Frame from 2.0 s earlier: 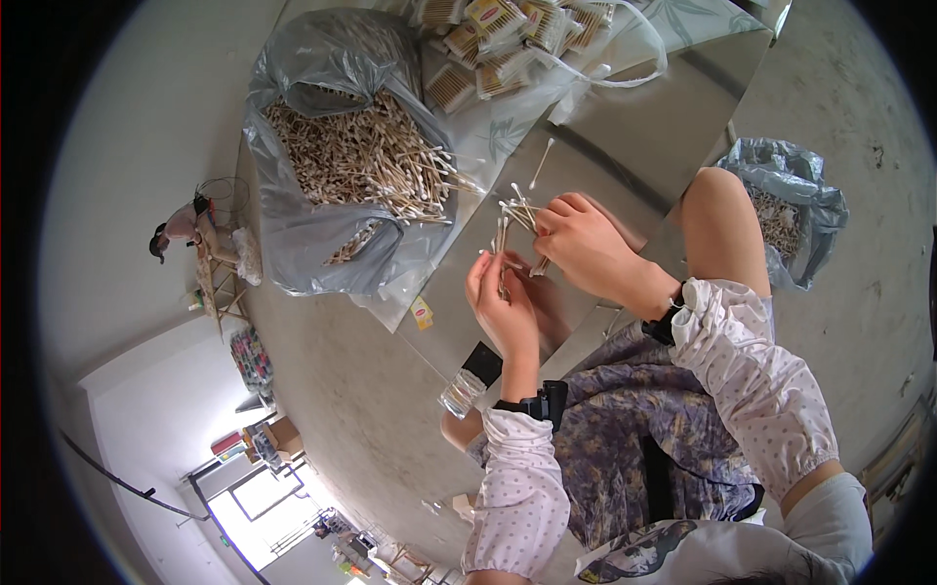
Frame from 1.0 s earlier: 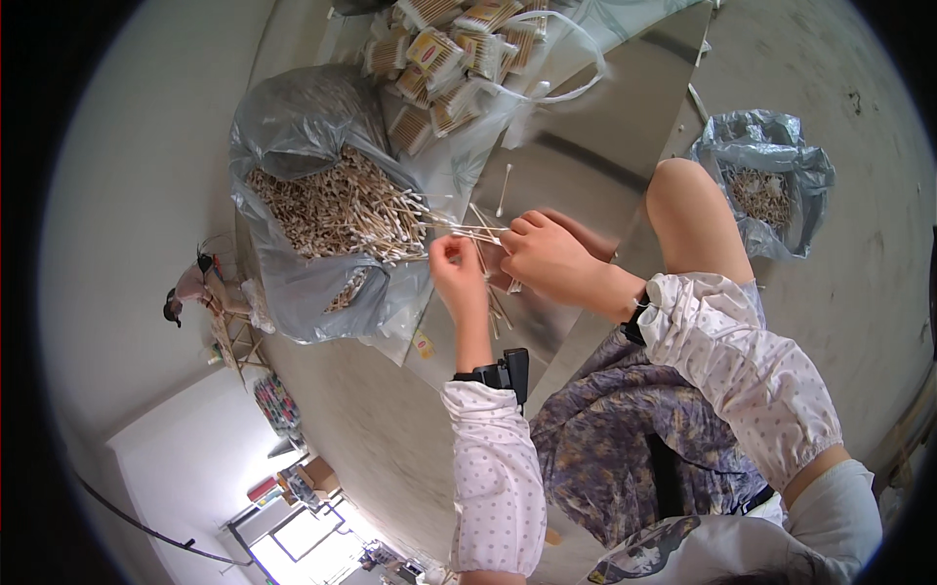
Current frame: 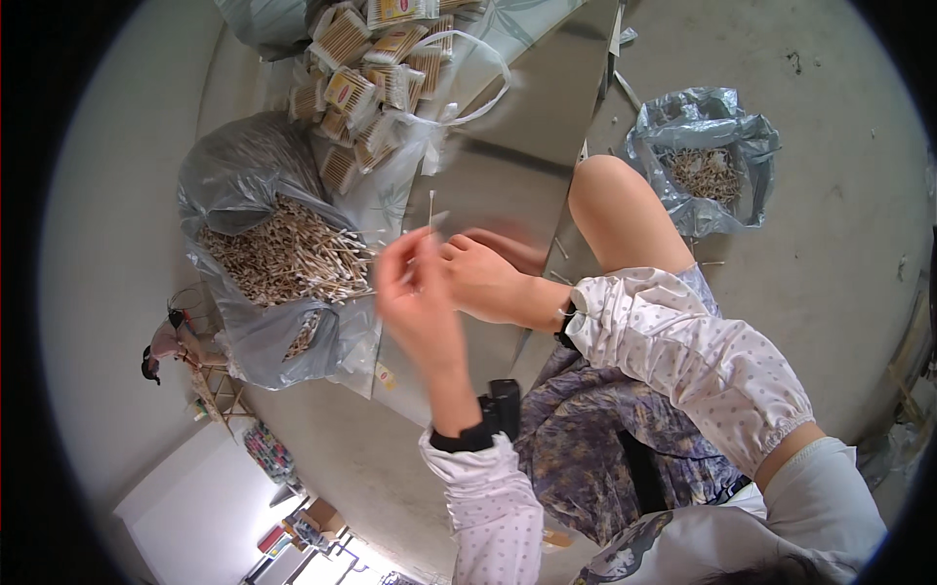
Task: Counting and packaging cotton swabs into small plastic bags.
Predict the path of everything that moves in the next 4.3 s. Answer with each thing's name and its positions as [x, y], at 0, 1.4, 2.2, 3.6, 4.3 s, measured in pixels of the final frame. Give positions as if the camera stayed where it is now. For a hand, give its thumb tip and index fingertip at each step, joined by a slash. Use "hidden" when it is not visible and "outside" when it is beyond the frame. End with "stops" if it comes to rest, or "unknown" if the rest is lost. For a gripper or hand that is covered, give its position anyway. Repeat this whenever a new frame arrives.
bunch of wooden cotton swabs: hidden [432, 267] [449, 294] [465, 330] [462, 305]
left hand: [429, 241]/[420, 230] [429, 236]/[401, 245] [447, 291]/[438, 281] [453, 327]/[446, 319] [479, 328]/[445, 305]
right hand: [443, 299]/[441, 300] [468, 287]/[462, 285] [459, 283]/[446, 275] [468, 323]/[458, 316] [478, 277]/[440, 271]

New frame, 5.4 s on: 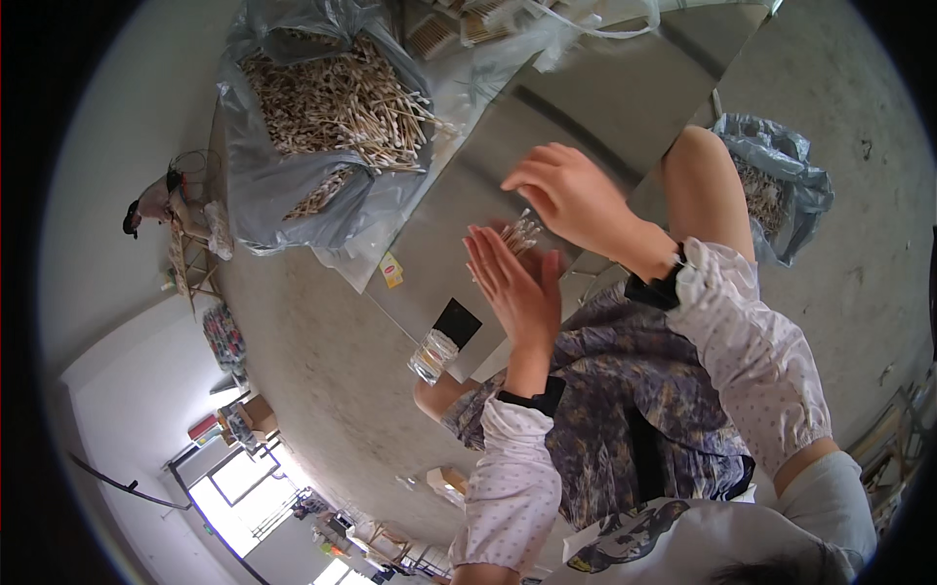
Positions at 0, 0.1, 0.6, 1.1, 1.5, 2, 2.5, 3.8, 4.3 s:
bunch of wooden cotton swabs: [517, 237] [517, 239] [502, 227] [497, 221] [484, 208] [490, 215] [471, 201] [491, 232] [491, 232]
left hand: [553, 251]/[482, 227] [557, 243]/[490, 222] [558, 222]/[480, 207] [534, 233]/[458, 206] [542, 215]/[463, 197] [539, 230]/[463, 202] [519, 204]/[439, 196] [477, 226]/[468, 227] [463, 227]/[454, 229]
right hand: [526, 191]/[513, 188] [545, 196]/[533, 190] [544, 187]/[536, 183] [548, 175]/[540, 168] [543, 181]/[533, 179] stops

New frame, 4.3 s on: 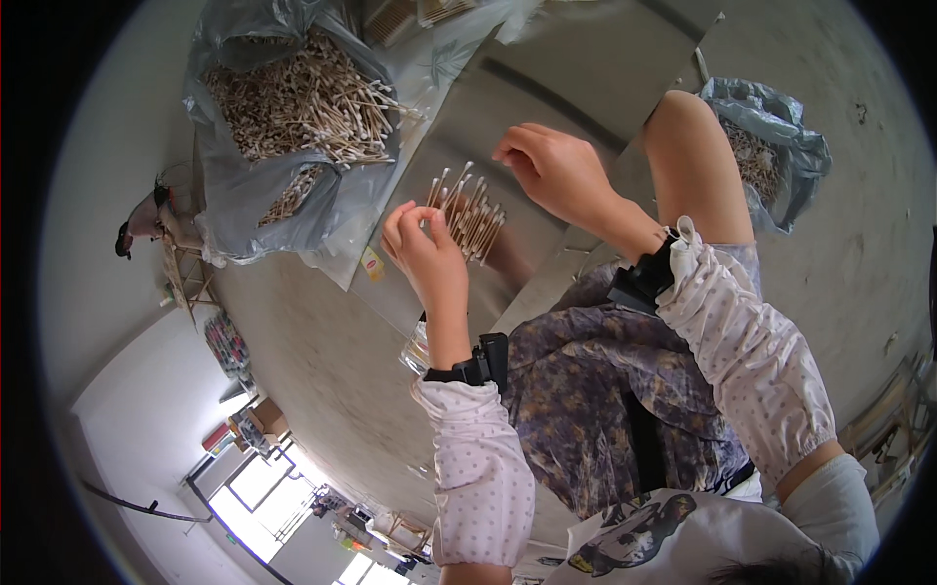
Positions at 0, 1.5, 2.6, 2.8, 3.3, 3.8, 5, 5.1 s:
single cotton swab: hidden hidden hidden hidden hidden hidden [463, 268] [470, 285]
single cotton swab: hidden hidden hidden hidden hidden hidden [473, 277] [479, 296]
left hand: [441, 213]/[432, 216] [463, 234]/[423, 194] [393, 228]/[393, 198] [438, 212]/[416, 191] [404, 269]/[406, 232] [461, 231]/[453, 234] [488, 304]/[483, 296] [496, 322]/[489, 313]
right hand: [515, 158]/[506, 156] [525, 158]/[512, 153] [450, 128]/[442, 118] [437, 184]/[434, 149] [474, 147]/[459, 134] [480, 198]/[459, 161] [476, 293]/[470, 280] [483, 314]/[476, 299]

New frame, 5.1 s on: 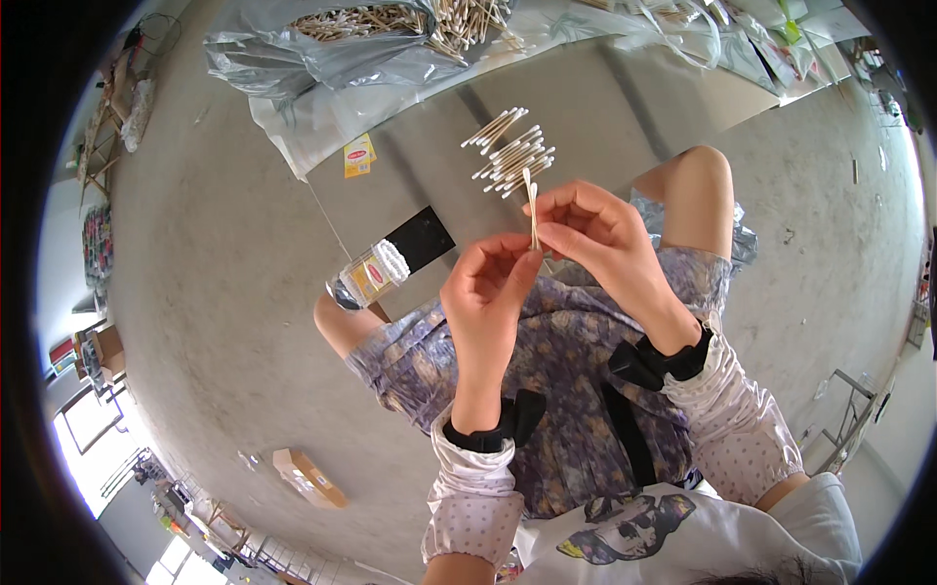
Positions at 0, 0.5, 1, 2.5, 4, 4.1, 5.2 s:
bunch of wooden cotton swabs: [512, 155] [512, 155] [512, 155] [516, 155] [525, 177] stops
single cotton swab: [530, 199] [534, 300] [482, 329] hidden hidden hidden hidden
single cotton swab: [534, 214] [552, 288] [550, 186] hidden hidden hidden hidden
left hand: [533, 252]/[526, 241] [540, 333]/[535, 313] [491, 355]/[492, 337] [559, 176]/[484, 125] [438, 185]/[433, 152] [437, 187]/[429, 153] [464, 174]/[454, 143]
right hand: [542, 230]/[533, 215] [559, 314]/[546, 292] [548, 192]/[541, 198] [672, 141]/[652, 116] [607, 122]/[568, 102] [612, 122]/[572, 102] [566, 137]/[545, 114]

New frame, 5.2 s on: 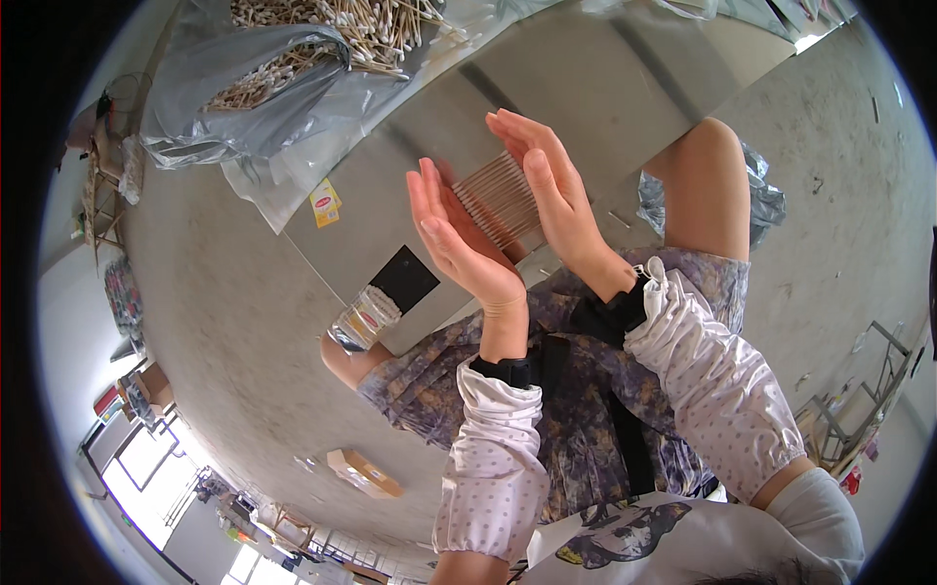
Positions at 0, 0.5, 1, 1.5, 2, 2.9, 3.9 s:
bunch of wooden cotton swabs: [498, 200] [482, 200] [483, 201] [484, 203] [492, 187] [492, 172] [494, 173]
left hand: [415, 223]/[411, 172] [388, 217]/[395, 170] [409, 234]/[401, 182] [400, 222]/[399, 173] [571, 227]/[466, 167] [530, 214]/[462, 155] [528, 212]/[463, 155]
right hand: [526, 148]/[503, 117] [502, 131]/[478, 112] [515, 144]/[488, 117] [512, 140]/[482, 118] [589, 154]/[569, 124] [559, 188]/[537, 193] [552, 187]/[532, 186]

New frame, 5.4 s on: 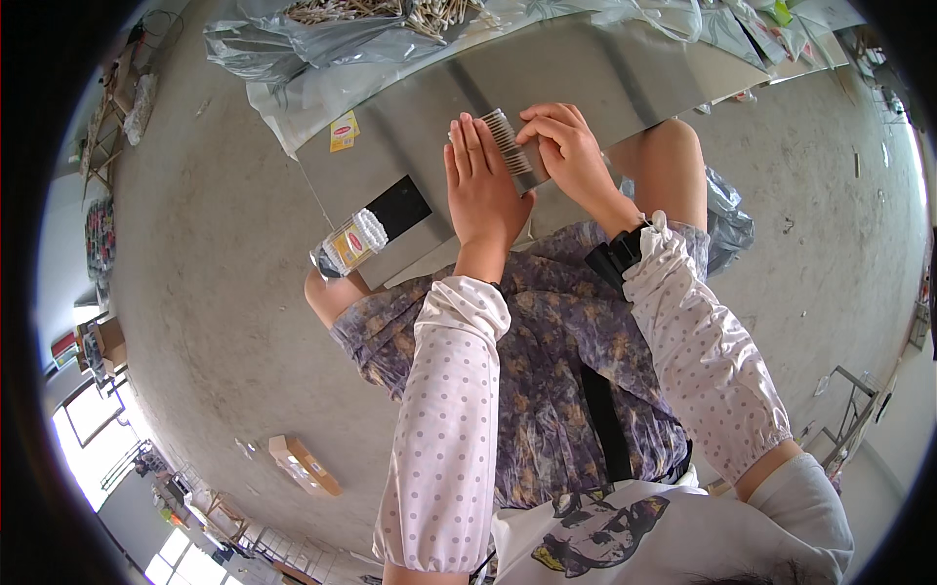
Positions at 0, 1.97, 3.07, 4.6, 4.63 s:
bunch of wooden cotton swabs: hidden hidden [511, 158] [463, 189] [462, 190]
small bunch of cotton swabs: hidden hidden [487, 94] [503, 81] [503, 81]
right hand: [544, 138]/[525, 139] [534, 123]/[516, 123] [511, 89]/[506, 83] [463, 136]/[464, 103] [459, 139]/[458, 106]

